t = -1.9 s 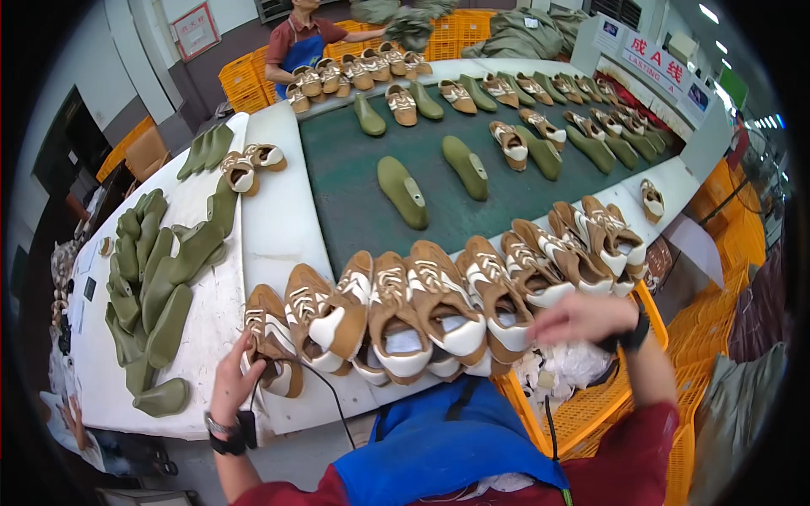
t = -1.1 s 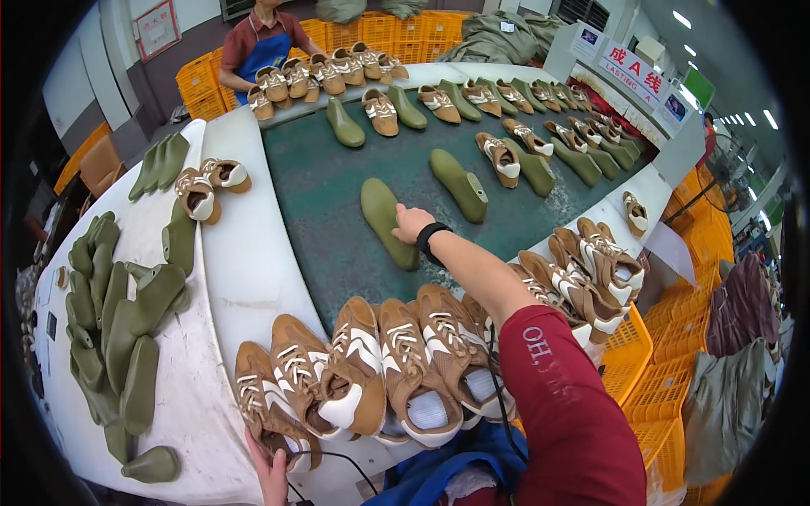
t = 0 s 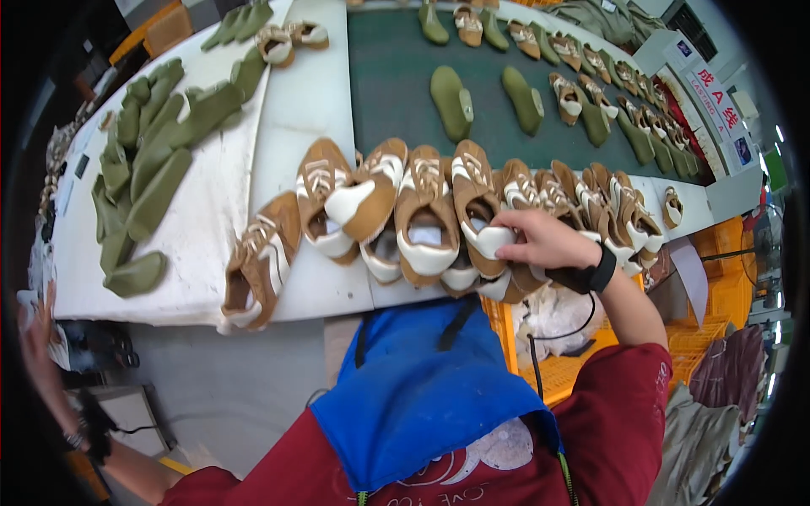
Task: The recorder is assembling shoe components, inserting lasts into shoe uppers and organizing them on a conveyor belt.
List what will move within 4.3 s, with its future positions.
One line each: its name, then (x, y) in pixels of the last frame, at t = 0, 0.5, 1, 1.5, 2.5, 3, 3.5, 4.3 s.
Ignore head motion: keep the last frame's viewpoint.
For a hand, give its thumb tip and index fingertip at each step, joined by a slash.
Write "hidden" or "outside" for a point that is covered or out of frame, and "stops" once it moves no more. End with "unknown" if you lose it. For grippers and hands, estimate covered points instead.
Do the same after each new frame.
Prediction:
green shoe last: (523, 100) (523, 100) (523, 100) (523, 100) (523, 100) (542, 112) stops
brown and white shoe upper: (478, 206) (523, 110) (300, 172) (303, 162) (484, 85) (506, 80) stops
brown and white shoe upper: (261, 262) (287, 219) hidden hidden (287, 214) (290, 214) (242, 165) (262, 203)
right hand: (502, 256)/(494, 231) (551, 194)/(566, 170) (343, 276)/(327, 249) (328, 165)/(302, 139) (515, 123)/(517, 107) (531, 80)/(528, 71) (340, 184)/(320, 173) (268, 216)/(236, 212)

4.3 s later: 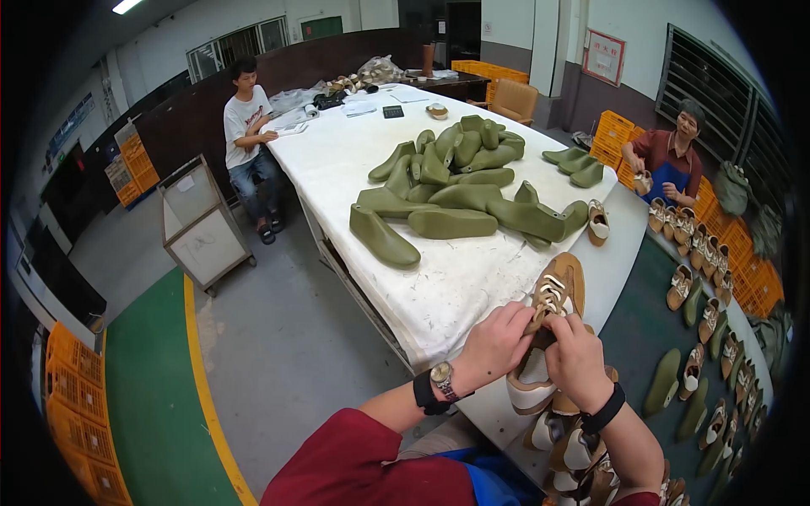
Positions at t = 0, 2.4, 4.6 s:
brown and white shoe upper: (547, 326) (689, 355) (689, 355)
green shoe last: (383, 238) (383, 238) (448, 296)
left hand: (533, 336)/(535, 311) (383, 255)/(398, 227) (422, 285)/(418, 277)

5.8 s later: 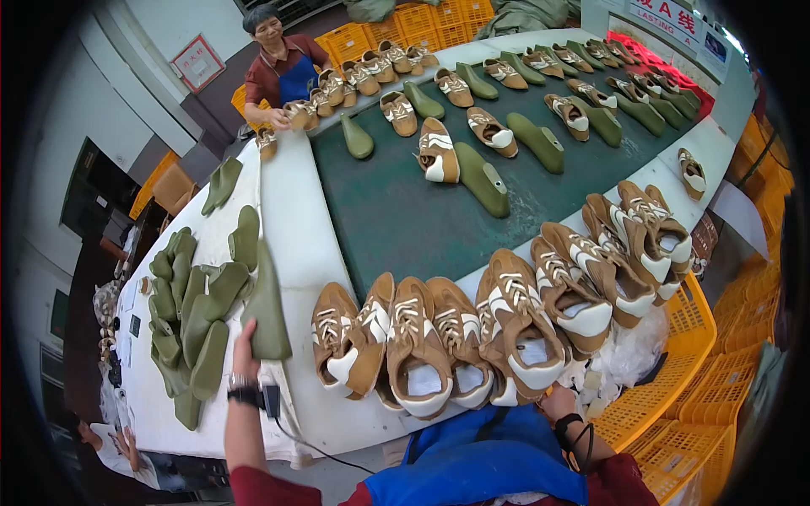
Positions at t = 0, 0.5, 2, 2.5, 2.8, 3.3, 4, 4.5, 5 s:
green shoe last: (266, 307) (393, 223) (407, 222) stops
brown and white shoe upper: (334, 335) (334, 335) (266, 349) (341, 382) (334, 387) (292, 348) (372, 193) (381, 184) (381, 184)
green shoe last: (209, 359) (209, 359) (209, 359) (209, 359) (209, 359) (209, 359) (210, 359) (239, 355) (292, 338)
left hand: (252, 320)/(260, 317) (394, 238)/(382, 212) (316, 411)/(294, 406) (361, 455)/(334, 437) (311, 412)/(297, 400) (286, 388)/(264, 371) (218, 382)/(195, 367) (247, 392)/(230, 378) (256, 309)/(254, 288)
right hand: (543, 395)/(550, 386) (540, 404)/(546, 402) (530, 440)/(531, 429) (356, 395)/(335, 383) (357, 399)/(347, 390) (337, 397)/(320, 376) (390, 216)/(373, 200) (315, 272)/(307, 263) (313, 344)/(301, 318)

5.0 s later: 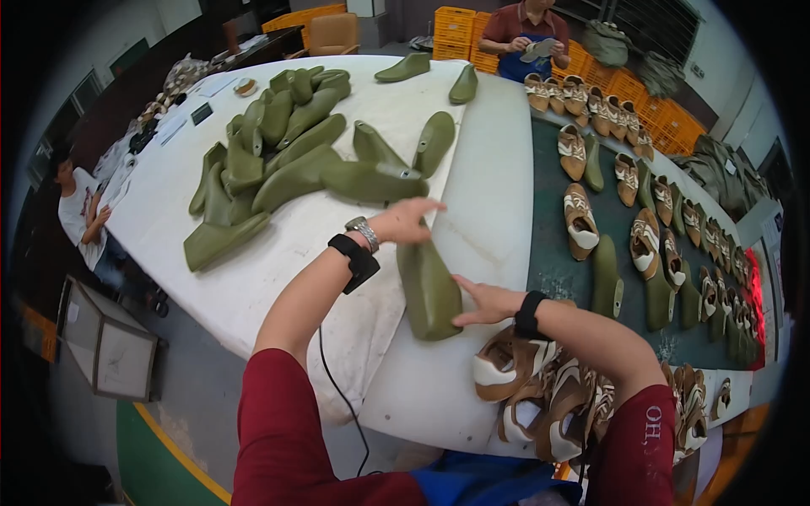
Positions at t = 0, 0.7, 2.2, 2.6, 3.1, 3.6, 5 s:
green shoe last: (428, 286) (415, 295) (415, 295) (415, 295) (415, 295) (412, 302) (464, 289)
green shoe last: (373, 182) (392, 215) (492, 117) stops
green shoe last: (377, 148) (377, 148) (390, 174) (386, 181) (342, 291) (376, 285) (410, 286)
green shoe last: (434, 143) (434, 143) (432, 130) (475, 196) (488, 248) (488, 248) (548, 258)
green shoe last: (224, 242) (224, 242) (224, 242) (224, 242) (224, 242) (224, 242) (338, 294)
left hand: (419, 228)/(434, 206) (401, 217)/(399, 200) (355, 178)/(351, 160) (371, 192)/(351, 182) (336, 296)/(314, 307) (395, 295)/(372, 303) (324, 303)/(309, 303)
right hand: (454, 312)/(452, 274) (426, 263)/(423, 223) (419, 148)/(421, 143) (478, 226)/(476, 226) (450, 292)/(460, 273) (403, 309)/(427, 277) (543, 282)/(539, 264)

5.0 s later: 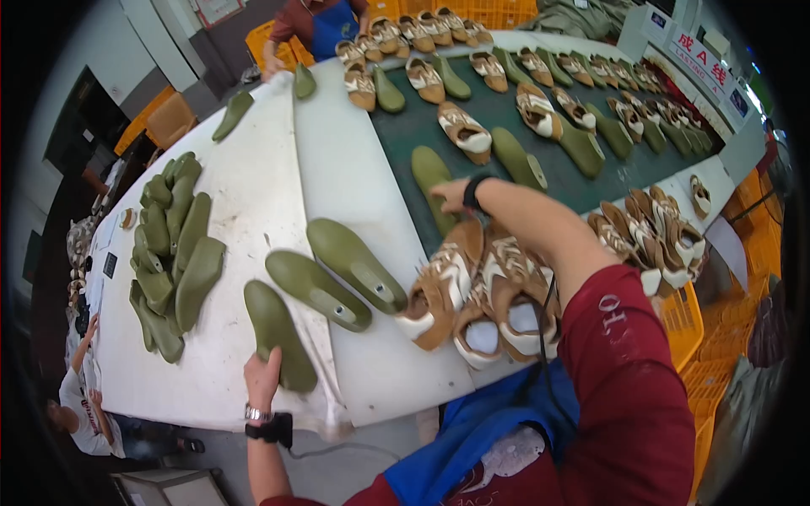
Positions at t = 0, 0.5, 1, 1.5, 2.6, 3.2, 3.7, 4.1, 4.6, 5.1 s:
green shoe last: (434, 185) (461, 191) stops
green shoe last: (278, 334) (292, 325) stops
brown and white shoe upper: (442, 286) (442, 286) (476, 263) (482, 297) (483, 282) (479, 281) (483, 288) (485, 285) (477, 269) (462, 284)
left hand: (275, 349)/(268, 356) (418, 345)/(398, 313) (521, 371)/(520, 367) (530, 360)/(519, 338) (535, 375)/(534, 381) (485, 379)/(481, 364) (491, 386)/(481, 363) (470, 373)/(460, 351) (483, 348)/(481, 330) (455, 328)/(456, 300)
right hand: (447, 208)/(435, 194) (564, 326)/(545, 298) (535, 348)/(536, 304) (538, 334)/(535, 325) (550, 317)/(545, 303) (542, 341)/(523, 339) (526, 354)/(505, 360) (525, 344)/(510, 352) (524, 335)/(510, 317) (536, 393)/(538, 360)

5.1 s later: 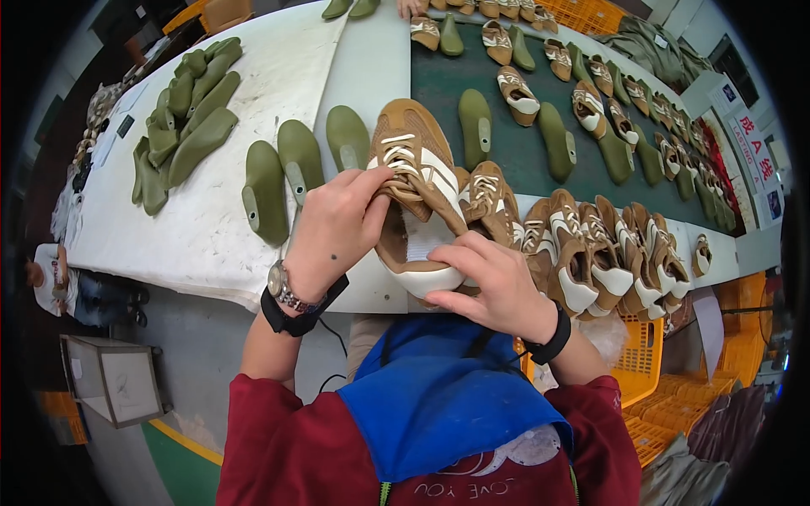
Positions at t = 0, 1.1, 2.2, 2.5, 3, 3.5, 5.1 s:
green shoe last: (557, 142) (552, 139) (575, 145) stops
green shoe last: (265, 191) (267, 191) (276, 206) stops
brown and white shoe upper: (418, 196) (444, 88) stops
brown and white shoe upper: (489, 202) (489, 202) (511, 217) (494, 225) (500, 222) (470, 211) (420, 230)
left hand: (379, 195)/(387, 169) (261, 208)/(255, 187) (452, 226)/(452, 212) (437, 233)/(436, 215) (430, 291)/(429, 257) (413, 300)/(402, 288) (317, 160)/(350, 162)
right hand: (436, 296)/(446, 258) (516, 105)/(502, 96) (489, 260)/(502, 229) (505, 224)/(496, 209) (520, 190)/(507, 180) (503, 192)/(477, 184) (511, 226)/(487, 228)

